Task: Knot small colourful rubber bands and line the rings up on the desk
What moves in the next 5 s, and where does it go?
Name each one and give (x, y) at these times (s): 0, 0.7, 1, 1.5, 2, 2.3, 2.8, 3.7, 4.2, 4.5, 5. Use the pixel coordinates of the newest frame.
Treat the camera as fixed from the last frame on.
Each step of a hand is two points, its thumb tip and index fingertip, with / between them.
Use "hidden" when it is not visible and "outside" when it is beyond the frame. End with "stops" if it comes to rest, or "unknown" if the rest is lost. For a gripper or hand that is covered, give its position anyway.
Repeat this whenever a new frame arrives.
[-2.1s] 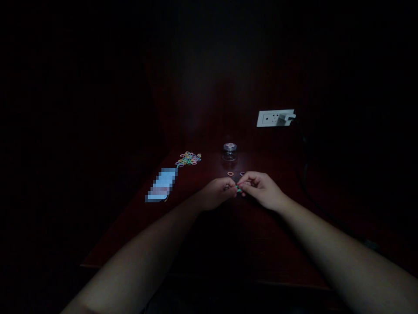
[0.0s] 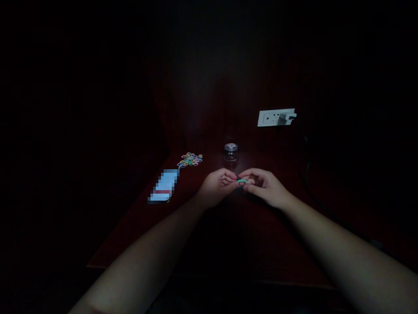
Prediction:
left hand: (241, 185)/(237, 180) (242, 189)/(241, 188) (241, 188)/(240, 189) (240, 185)/(240, 187) (239, 184)/(240, 187) (239, 183)/(240, 187) (241, 188)/(240, 190) (240, 188)/(239, 192) (239, 189)/(237, 190) (236, 188)/(236, 189) (237, 185)/(237, 186)
right hand: (242, 188)/(239, 178) (242, 182)/(244, 185) (243, 179)/(245, 182) (243, 186)/(240, 180) (243, 185)/(241, 182) (243, 184)/(242, 183) (243, 184)/(242, 183) (241, 190)/(238, 185) (242, 186)/(242, 185) stops

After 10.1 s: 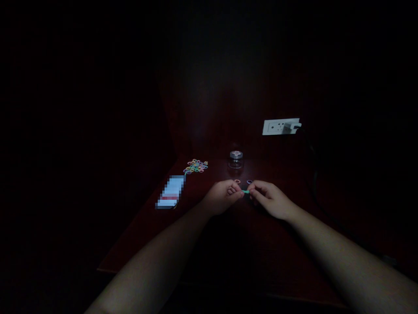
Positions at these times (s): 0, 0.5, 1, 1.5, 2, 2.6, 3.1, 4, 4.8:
green rubber band: (246, 192) (245, 191) (243, 191) (244, 192) (244, 192) (244, 191) (231, 181) (223, 180) (245, 187)
left hand: (245, 194)/(242, 194) (243, 191)/(243, 194) (241, 189)/(243, 195) (242, 191)/(242, 194) (242, 193)/(242, 198) (242, 192)/(240, 196) (229, 183)/(228, 186) (221, 181)/(220, 183) (242, 188)/(242, 192)
right hand: (249, 191)/(249, 196) (248, 193)/(248, 195) (247, 193)/(247, 197) (246, 190)/(248, 196) (246, 193)/(250, 197) (246, 195)/(248, 196) (254, 186)/(252, 188) unknown

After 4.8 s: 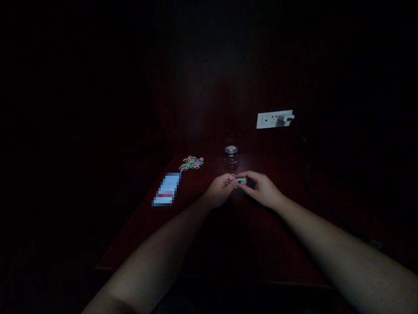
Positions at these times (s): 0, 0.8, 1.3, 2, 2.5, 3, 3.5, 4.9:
right hand: (240, 185)/(236, 178) (242, 182)/(238, 180) (243, 182)/(240, 183) (243, 182)/(241, 183) (243, 182)/(241, 183) (243, 182)/(240, 183) (242, 183)/(240, 185) (241, 186)/(243, 188)

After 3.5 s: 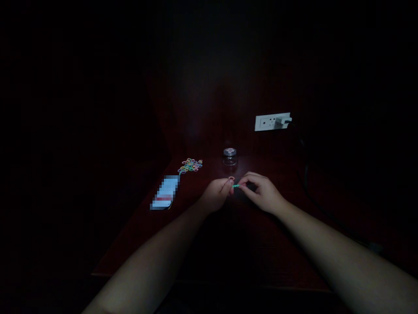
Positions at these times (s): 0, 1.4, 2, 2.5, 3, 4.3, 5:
left hand: (232, 180)/(232, 193) (238, 187)/(237, 188) (237, 187)/(237, 185) (238, 187)/(235, 186) (237, 187)/(234, 185) (236, 186)/(236, 185) (238, 185)/(238, 182)

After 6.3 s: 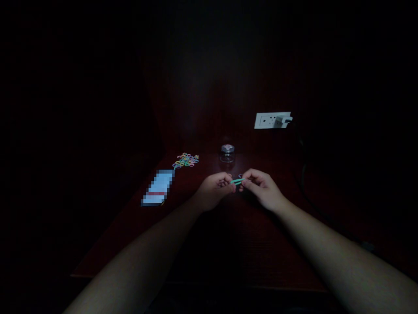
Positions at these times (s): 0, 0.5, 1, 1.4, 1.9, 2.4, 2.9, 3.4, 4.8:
green rubber band: (237, 181) (236, 184) (237, 184) (236, 187) (238, 188) (237, 188) (237, 187) (229, 182) (217, 180)
left hand: (237, 187)/(235, 189) (238, 190)/(236, 192) (236, 187)/(234, 192) (238, 192)/(235, 194) (237, 189)/(234, 191) (236, 188)/(233, 192) (236, 188)/(233, 190) (228, 185)/(226, 187) (213, 181)/(215, 182)
right hand: (241, 182)/(242, 185) (239, 183)/(240, 186) (242, 180)/(242, 185) (239, 184)/(240, 187) (238, 182)/(240, 187) (240, 181)/(238, 187) (239, 184)/(240, 188) (244, 177)/(243, 182) (241, 190)/(239, 175)

